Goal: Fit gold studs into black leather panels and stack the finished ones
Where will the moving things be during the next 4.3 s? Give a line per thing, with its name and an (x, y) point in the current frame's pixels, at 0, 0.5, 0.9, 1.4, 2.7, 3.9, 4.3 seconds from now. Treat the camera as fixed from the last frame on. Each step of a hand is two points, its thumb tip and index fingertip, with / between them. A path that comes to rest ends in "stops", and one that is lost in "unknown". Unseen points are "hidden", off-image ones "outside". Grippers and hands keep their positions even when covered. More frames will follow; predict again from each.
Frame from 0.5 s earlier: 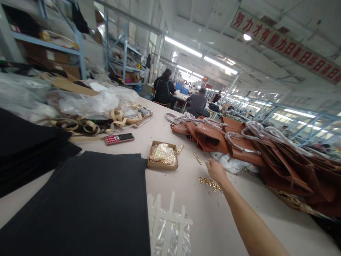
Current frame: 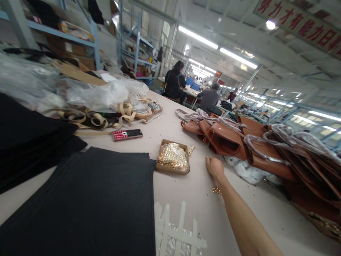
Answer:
strip of gold studs: (200, 187) outside outside hidden outside hidden hidden
black leather panel: (93, 206) (93, 206) (93, 206) (93, 206) (93, 206) outside outside
right hand: (205, 158)/(206, 161) outside outside unknown

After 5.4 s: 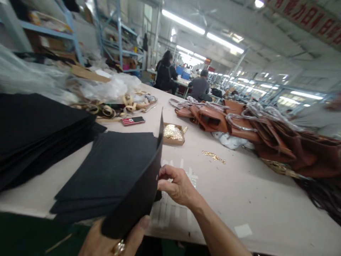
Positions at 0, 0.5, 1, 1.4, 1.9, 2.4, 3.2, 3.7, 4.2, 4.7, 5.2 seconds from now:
strip of gold studs: hidden (189, 220) (191, 224) (194, 228) (195, 228) (195, 228) (191, 227) (191, 225) (190, 222) (175, 220) (129, 229)
black leather panel: (144, 186) (188, 184) (187, 190) (189, 187) (189, 187) (189, 187) (189, 185) (237, 177) (270, 199) (270, 192) (270, 192)
small gold stud: hidden hidden hidden hidden (192, 195) (191, 197) (192, 193) (238, 182) (266, 195) (262, 195) (262, 195)
right hand: (151, 185)/(154, 184) (209, 175)/(204, 172) (216, 158)/(214, 161) (215, 160)/(214, 159) (194, 194)/(193, 197) (193, 194)/(193, 197) (208, 174)/(209, 169) (264, 181)/(260, 170) (277, 206)/(278, 203) (179, 227)/(172, 220) (153, 180)/(153, 181)

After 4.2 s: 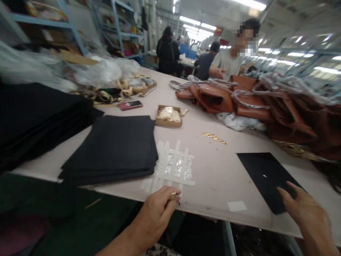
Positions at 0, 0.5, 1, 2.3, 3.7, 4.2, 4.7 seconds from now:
strip of gold studs: (173, 196) (158, 193) (114, 198) hidden hidden hidden hidden
black leather panel: (117, 144) (117, 144) (117, 144) (127, 175) (184, 171) stops
left hand: (175, 198)/(180, 199) (156, 199)/(163, 200) (126, 191)/(133, 186) (106, 189)/(116, 184) (168, 196)/(189, 179) unknown
right hand: (276, 186)/(279, 183) (159, 198)/(152, 193) (138, 158)/(138, 159) (116, 175)/(123, 176) unknown

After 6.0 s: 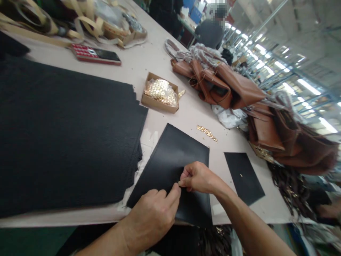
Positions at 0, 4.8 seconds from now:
small gold stud: (179, 183) (246, 179)

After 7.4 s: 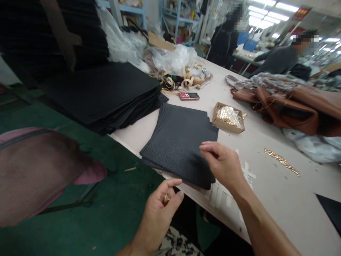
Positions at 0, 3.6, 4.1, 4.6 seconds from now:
strip of gold studs: (166, 199) hidden hidden (246, 238)
right hand: (203, 152)/(198, 151) (315, 178)/(302, 175) unknown

